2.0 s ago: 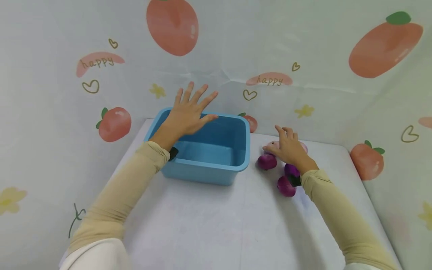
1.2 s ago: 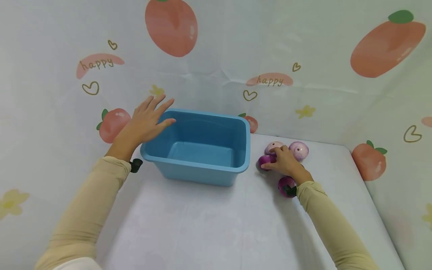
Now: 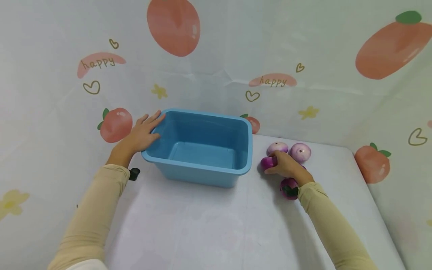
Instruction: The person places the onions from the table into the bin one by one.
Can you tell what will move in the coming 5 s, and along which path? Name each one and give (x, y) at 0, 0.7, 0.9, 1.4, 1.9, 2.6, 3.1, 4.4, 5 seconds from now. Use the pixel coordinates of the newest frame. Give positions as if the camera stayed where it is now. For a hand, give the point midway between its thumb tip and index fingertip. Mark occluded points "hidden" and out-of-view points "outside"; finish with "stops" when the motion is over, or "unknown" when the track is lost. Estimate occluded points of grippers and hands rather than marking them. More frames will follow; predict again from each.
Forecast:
magenta onion: (269, 164) (272, 141) (271, 133) (247, 120) (216, 115) (184, 125) (179, 133) (187, 152) (187, 151)
right hand: (267, 165) (270, 138) (268, 130) (245, 116) (213, 114) (181, 122) (176, 130) (180, 139) (176, 127)

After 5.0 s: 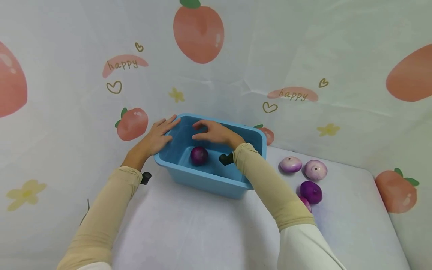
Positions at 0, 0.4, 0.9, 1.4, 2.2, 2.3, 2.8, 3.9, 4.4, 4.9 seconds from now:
pale purple-white onion: (290, 165) (290, 165) (290, 165) (290, 165) (290, 165) (289, 165) (289, 164) (291, 135) (276, 122) (242, 118)
right hand: (191, 132) (209, 118) (260, 120) (290, 141) (286, 158) (285, 160) (286, 161) (287, 129) (271, 116) (238, 115)

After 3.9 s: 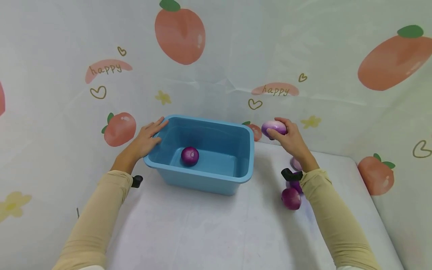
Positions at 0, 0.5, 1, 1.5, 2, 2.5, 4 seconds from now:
pale purple-white onion: (274, 129) (258, 117) (226, 115) (191, 124) (179, 129) (179, 149) (180, 163)
right hand: (272, 124) (255, 112) (224, 113) (188, 123) (176, 127) (174, 148) (177, 135)

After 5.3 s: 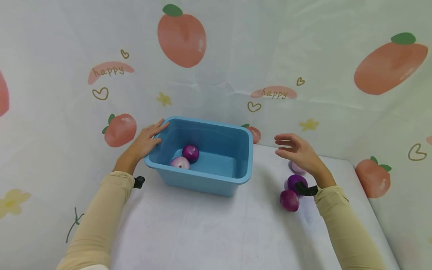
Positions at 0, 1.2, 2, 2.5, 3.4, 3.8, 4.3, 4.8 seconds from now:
dark violet onion: (297, 184) (297, 182) (297, 174) (286, 149) (242, 124) (218, 124) (195, 129) (193, 145)
right hand: (275, 145) (297, 180) (297, 173) (285, 147) (242, 119) (216, 119) (192, 125) (189, 142)

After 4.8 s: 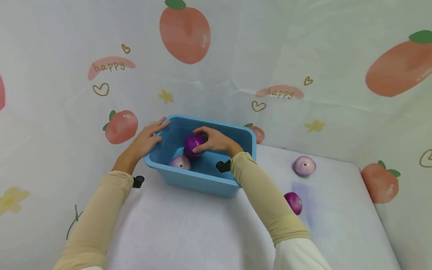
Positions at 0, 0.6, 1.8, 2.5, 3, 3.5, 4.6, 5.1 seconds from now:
dark violet onion: (195, 145) (202, 166) (203, 170) stops
magenta onion: (293, 203) (293, 203) (293, 203) (293, 203) (293, 203) (293, 203) (293, 204) (292, 184)
right hand: (191, 142) (195, 163) (193, 150) (242, 130) (283, 149) (297, 174) (285, 200) (286, 179)

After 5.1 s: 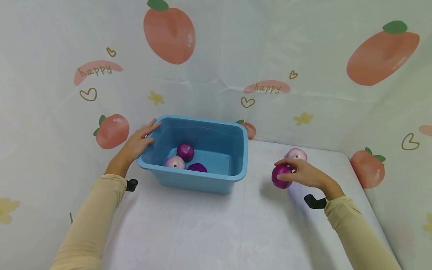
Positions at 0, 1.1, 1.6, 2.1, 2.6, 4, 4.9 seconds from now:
magenta onion: (282, 176) (235, 136) (211, 136) (199, 137) (192, 144) (197, 153) (198, 155)
right hand: (277, 172) (228, 130) (202, 131) (189, 134) (185, 140) (191, 144) (198, 126)

